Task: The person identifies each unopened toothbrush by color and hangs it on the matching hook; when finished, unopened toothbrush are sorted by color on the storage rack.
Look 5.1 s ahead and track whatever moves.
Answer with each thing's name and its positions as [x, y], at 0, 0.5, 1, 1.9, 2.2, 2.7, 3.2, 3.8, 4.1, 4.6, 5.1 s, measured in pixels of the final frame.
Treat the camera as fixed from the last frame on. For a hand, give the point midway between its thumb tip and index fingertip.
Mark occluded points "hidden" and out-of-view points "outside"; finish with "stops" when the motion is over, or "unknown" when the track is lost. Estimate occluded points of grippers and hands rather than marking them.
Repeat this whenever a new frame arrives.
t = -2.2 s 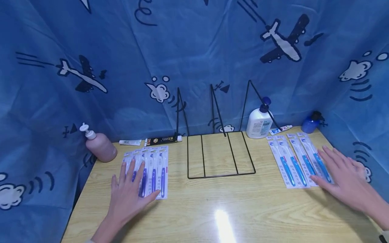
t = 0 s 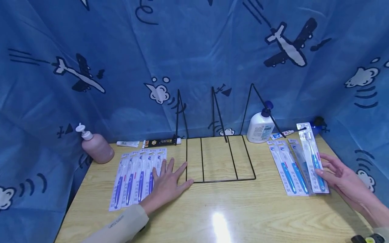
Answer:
packaged blue toothbrush: [313, 158] [302, 154] [290, 164] [258, 124] [254, 113] [250, 109] stops
packaged blue toothbrush: [301, 165] [301, 165] [301, 165] [301, 165] [301, 165] [301, 165] [301, 165] [301, 165] [301, 165] [306, 167] [310, 169]
right hand: [308, 158] [300, 162] [290, 176] [254, 134] [250, 123] [248, 119] [267, 120] [299, 145] [306, 158] [306, 166] [305, 162]

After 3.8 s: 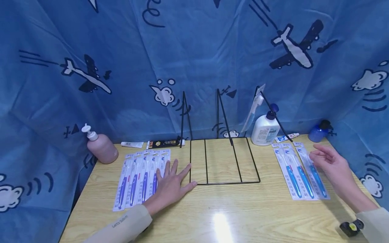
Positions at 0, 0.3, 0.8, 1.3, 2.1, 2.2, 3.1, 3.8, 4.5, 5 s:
packaged blue toothbrush: [311, 169] [311, 169] [312, 171] [317, 173] [309, 160] [307, 161] [291, 169] [266, 129] [260, 120] [261, 122]
right hand: [304, 148] [312, 162] [311, 170] [310, 166] [302, 156] [302, 157] [288, 169] [261, 136] [264, 125] [277, 130]

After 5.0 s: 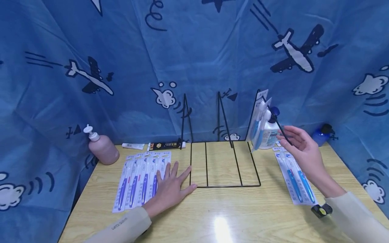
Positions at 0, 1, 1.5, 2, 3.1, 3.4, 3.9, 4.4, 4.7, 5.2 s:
packaged blue toothbrush: [300, 175] [300, 175] [305, 175] [314, 182] [300, 170] [299, 174] [283, 168] [270, 141] [267, 134] [265, 133]
right hand: [278, 133] [297, 171] [302, 173] [306, 172] [298, 166] [298, 171] [282, 168] [269, 143] [266, 137] [284, 140]

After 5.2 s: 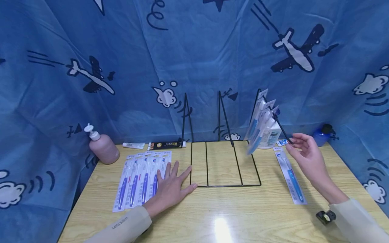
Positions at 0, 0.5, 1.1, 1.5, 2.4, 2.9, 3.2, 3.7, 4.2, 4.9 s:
packaged blue toothbrush: [290, 175] [290, 175] [291, 178] [298, 183] [304, 171] [298, 175] [286, 170] [273, 144] [268, 136] [270, 139]
right hand: [284, 139] [287, 161] [289, 175] [290, 176] [298, 172] [293, 178] [283, 172] [266, 152] [265, 148] [252, 184]

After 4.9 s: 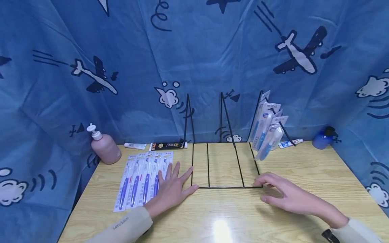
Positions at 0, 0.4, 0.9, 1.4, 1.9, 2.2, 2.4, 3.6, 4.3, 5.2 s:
packaged purple toothbrush: [125, 183] [125, 183] [125, 183] [125, 183] [125, 183] [125, 183] [125, 183] [121, 183] [137, 168] [177, 171]
left hand: [195, 173] [195, 173] [195, 173] [191, 167] [156, 157] [139, 162] [133, 167] [125, 181] [141, 168] [177, 179]
right hand: [254, 186] [238, 176] [233, 170] stops

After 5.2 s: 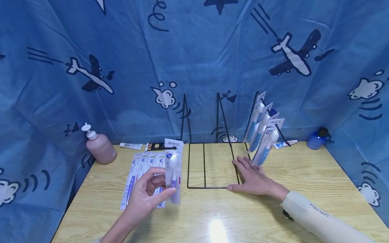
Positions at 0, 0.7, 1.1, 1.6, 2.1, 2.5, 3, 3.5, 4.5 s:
packaged purple toothbrush: [173, 171] [181, 160] [183, 136] [185, 121] [185, 118] stops
left hand: [173, 179] [181, 164] [184, 141] [186, 126] [186, 123] [182, 124] [167, 138] [142, 159] [131, 179]

